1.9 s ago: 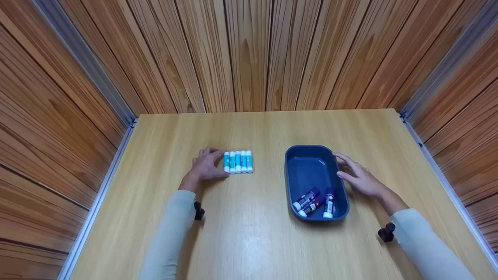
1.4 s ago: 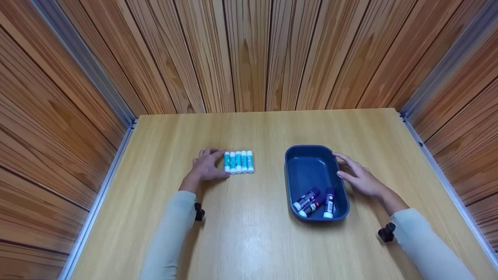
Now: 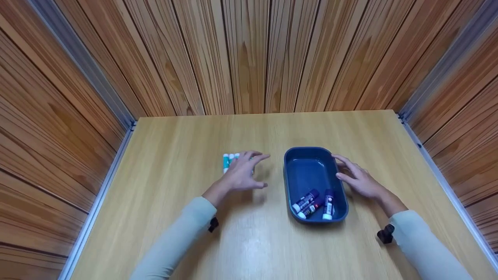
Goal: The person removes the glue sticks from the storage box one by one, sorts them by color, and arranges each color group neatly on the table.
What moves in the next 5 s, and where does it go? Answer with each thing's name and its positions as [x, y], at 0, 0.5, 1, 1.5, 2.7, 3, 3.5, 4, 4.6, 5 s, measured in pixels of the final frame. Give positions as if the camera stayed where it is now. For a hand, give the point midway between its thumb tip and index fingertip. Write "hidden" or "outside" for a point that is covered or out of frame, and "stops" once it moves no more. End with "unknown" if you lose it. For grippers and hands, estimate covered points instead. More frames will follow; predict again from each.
purple glue stick: [328, 205] [328, 205] [328, 205] [328, 205] [329, 205] [328, 206] [329, 205] [328, 204] [324, 194] [322, 191]
left hand: [272, 169] [297, 175] [321, 186] [334, 197] [335, 201] [335, 202] [335, 203] [334, 203] [331, 192] [329, 188]

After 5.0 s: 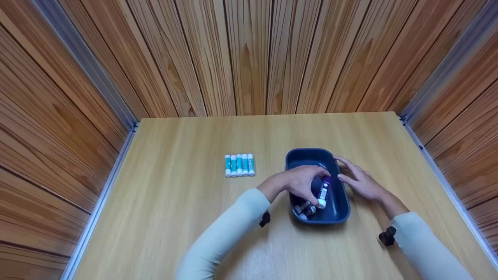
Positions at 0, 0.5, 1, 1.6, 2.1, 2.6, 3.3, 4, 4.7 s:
purple glue stick: [324, 192] [315, 186] [297, 182] [274, 178] [262, 177] [256, 188] [248, 196] stops
left hand: [331, 189] [321, 185] [303, 182] [280, 176] [267, 176] [261, 186] [254, 195] stops

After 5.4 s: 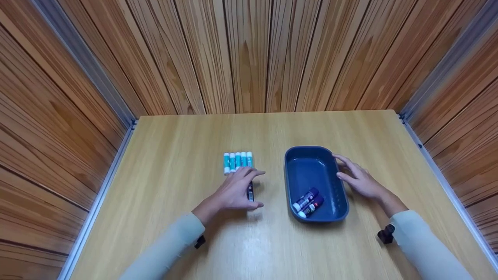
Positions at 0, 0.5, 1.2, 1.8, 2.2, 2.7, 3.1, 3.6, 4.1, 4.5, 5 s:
purple glue stick with red mark: [311, 207] [311, 207] [311, 207] [311, 207] [313, 206] [313, 207] [316, 206] [318, 205] [322, 203] [322, 200] [317, 192]
left hand: [268, 188] [289, 186] [320, 198] [323, 205] [320, 206] [319, 207] [322, 205] [324, 205] [328, 202] [328, 198] [324, 191]

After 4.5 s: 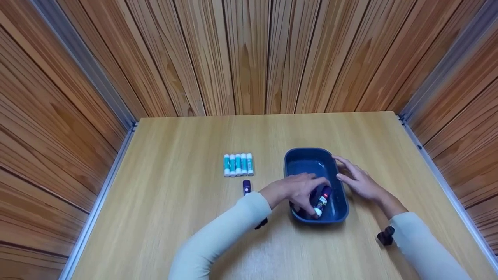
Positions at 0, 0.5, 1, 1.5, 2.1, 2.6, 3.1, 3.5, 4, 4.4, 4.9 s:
purple glue stick with red mark: [322, 201] [317, 194] [308, 191] [295, 187] [274, 179] [253, 177] [242, 182] [240, 189] [237, 194] stops
left hand: [328, 200] [324, 192] [315, 188] [302, 185] [283, 179] [260, 176] [250, 182] [247, 187] [245, 193] stops

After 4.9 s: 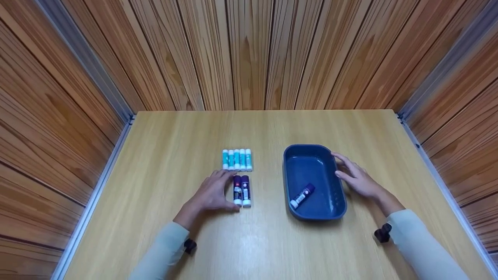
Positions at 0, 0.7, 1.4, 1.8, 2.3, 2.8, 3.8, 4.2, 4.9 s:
purple glue stick: [302, 195] [302, 195] [302, 195] [302, 195] [302, 195] [302, 195] [313, 208] [322, 212] [322, 212]
left hand: [244, 189] [250, 181] [277, 181] [295, 182] [314, 185] [325, 184] [335, 188] [329, 201] [325, 209]

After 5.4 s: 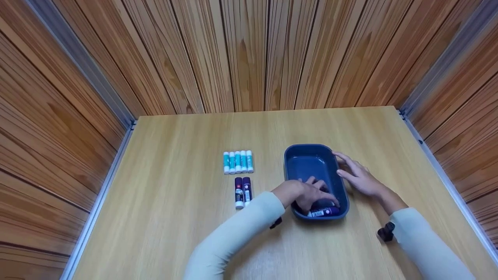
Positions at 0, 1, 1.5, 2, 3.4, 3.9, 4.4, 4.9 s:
purple glue stick: [324, 212] [325, 199] [323, 194] [318, 192] [280, 180] [261, 178] [241, 182] [232, 188]
left hand: [328, 209] [331, 198] [330, 194] [325, 190] [287, 179] [267, 176] [247, 180] [237, 186]

